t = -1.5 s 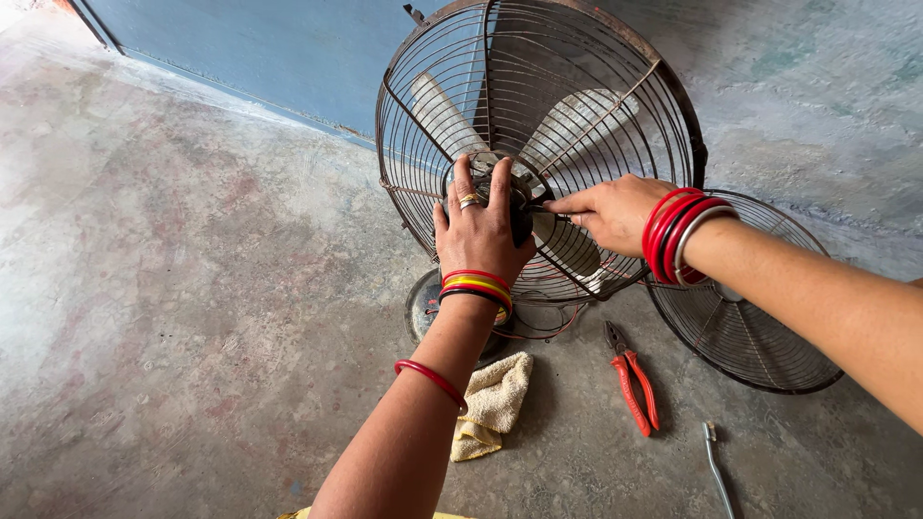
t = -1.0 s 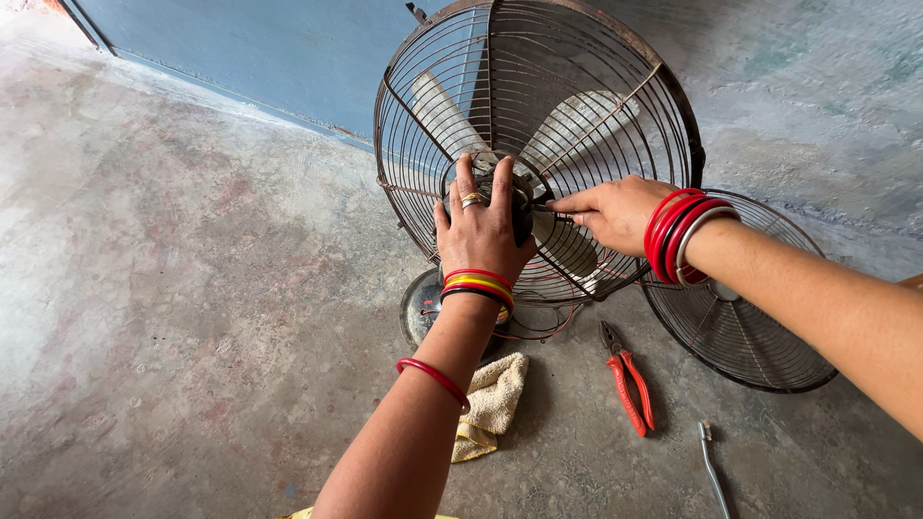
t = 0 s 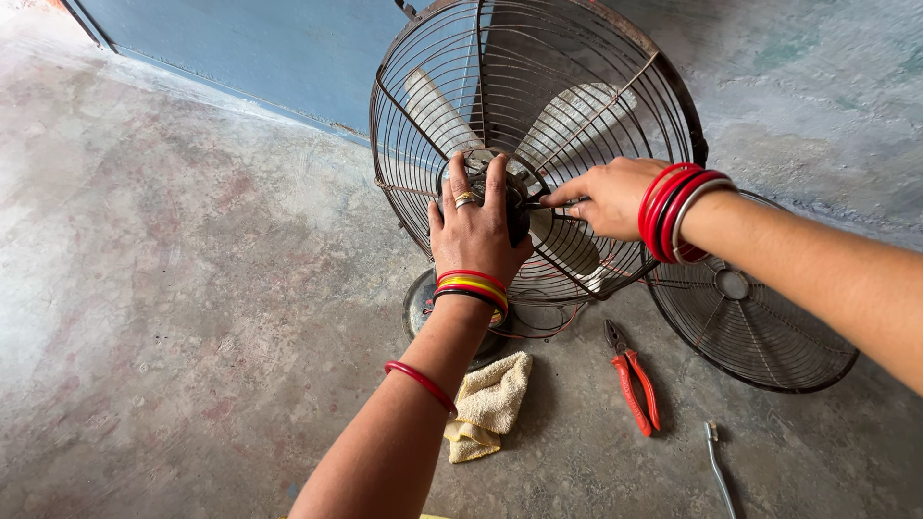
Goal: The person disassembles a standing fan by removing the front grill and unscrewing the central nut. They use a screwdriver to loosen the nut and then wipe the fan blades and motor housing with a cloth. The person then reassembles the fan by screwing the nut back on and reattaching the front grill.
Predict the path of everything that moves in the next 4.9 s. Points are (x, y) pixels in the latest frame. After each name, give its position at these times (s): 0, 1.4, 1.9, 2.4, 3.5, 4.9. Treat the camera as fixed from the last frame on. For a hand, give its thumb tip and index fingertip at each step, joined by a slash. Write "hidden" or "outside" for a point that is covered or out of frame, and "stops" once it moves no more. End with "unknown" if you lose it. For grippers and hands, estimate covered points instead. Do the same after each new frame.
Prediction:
pale yellow cloth: (490, 404) (495, 393) (569, 333) (549, 222) (575, 184) (566, 212)
black-handled screwdriver: (557, 208) (567, 366) (589, 373) stops
left hand: (522, 236)/(500, 153) (525, 407)/(525, 393) (560, 331)/(560, 309) (509, 215)/(496, 155) (526, 213)/(497, 153) (512, 203)/(450, 169)
right hand: (568, 211)/(547, 203) (571, 377)/(562, 363) (565, 346)/(570, 311) (542, 236)/(542, 198) (545, 218)/(546, 182) (525, 232)/(548, 197)

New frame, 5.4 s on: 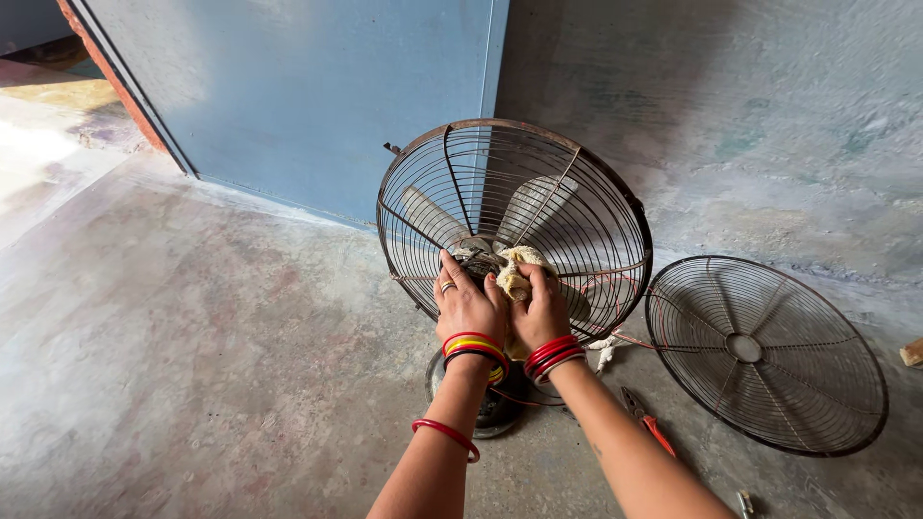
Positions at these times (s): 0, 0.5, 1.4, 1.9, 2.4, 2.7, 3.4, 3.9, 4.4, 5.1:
pale yellow cloth: (516, 274) (514, 286) (534, 297) (481, 257) (519, 279) (492, 286) (464, 297) (358, 341) (427, 405) (357, 388)
left hand: (492, 277)/(438, 253) (491, 278)/(436, 253) (489, 275)/(438, 251) (479, 283)/(453, 258) (438, 298)/(446, 287) (444, 298)/(450, 287) (441, 302)/(447, 286) (344, 310)/(344, 311) (453, 300)/(469, 339) (307, 293)/(272, 287)
right hand: (516, 289)/(521, 265) (518, 298)/(524, 271) (534, 307)/(526, 297) (492, 268)/(495, 243) (523, 294)/(535, 281) (502, 315)/(512, 296) (488, 291)/(492, 280) (377, 355)/(387, 337) (440, 406)/(447, 369) (302, 314)/(307, 286)

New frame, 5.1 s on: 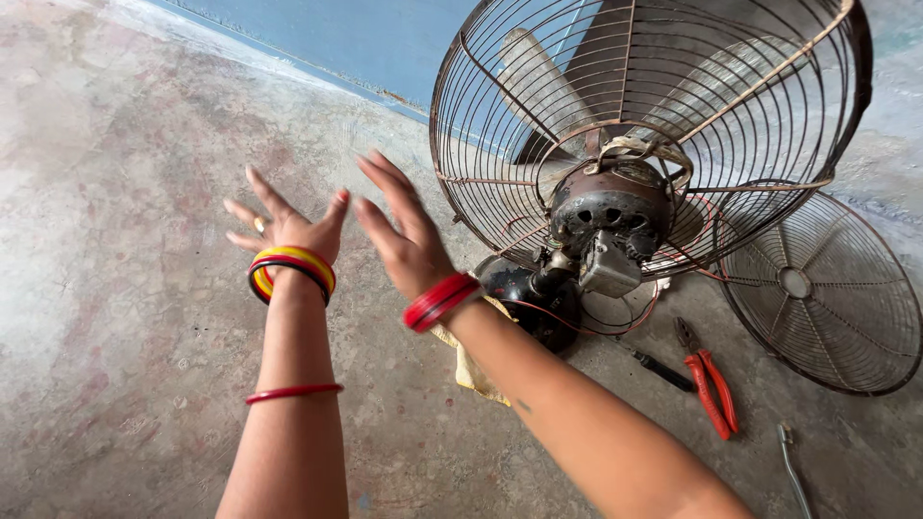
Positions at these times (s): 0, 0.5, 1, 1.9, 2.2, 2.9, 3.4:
pale yellow cloth: (479, 353) (479, 353) (479, 353) (510, 314) (512, 271) (506, 260) (506, 235)
metal fan with wire cage: (613, 187) (613, 187) (620, 190) (626, 146) (628, 159) stops
left hand: (344, 186)/(282, 171) (493, 220)/(493, 201) (558, 252)/(542, 236) (515, 318)/(497, 282) (492, 289)/(475, 261) (508, 270)/(503, 259) (500, 245)/(495, 245)
right hand: (364, 221)/(364, 179) (482, 270)/(490, 249) (573, 278)/(614, 266) (570, 269)/(595, 251) (551, 308)/(570, 278) (532, 305)/(561, 274) (534, 310)/(556, 283)

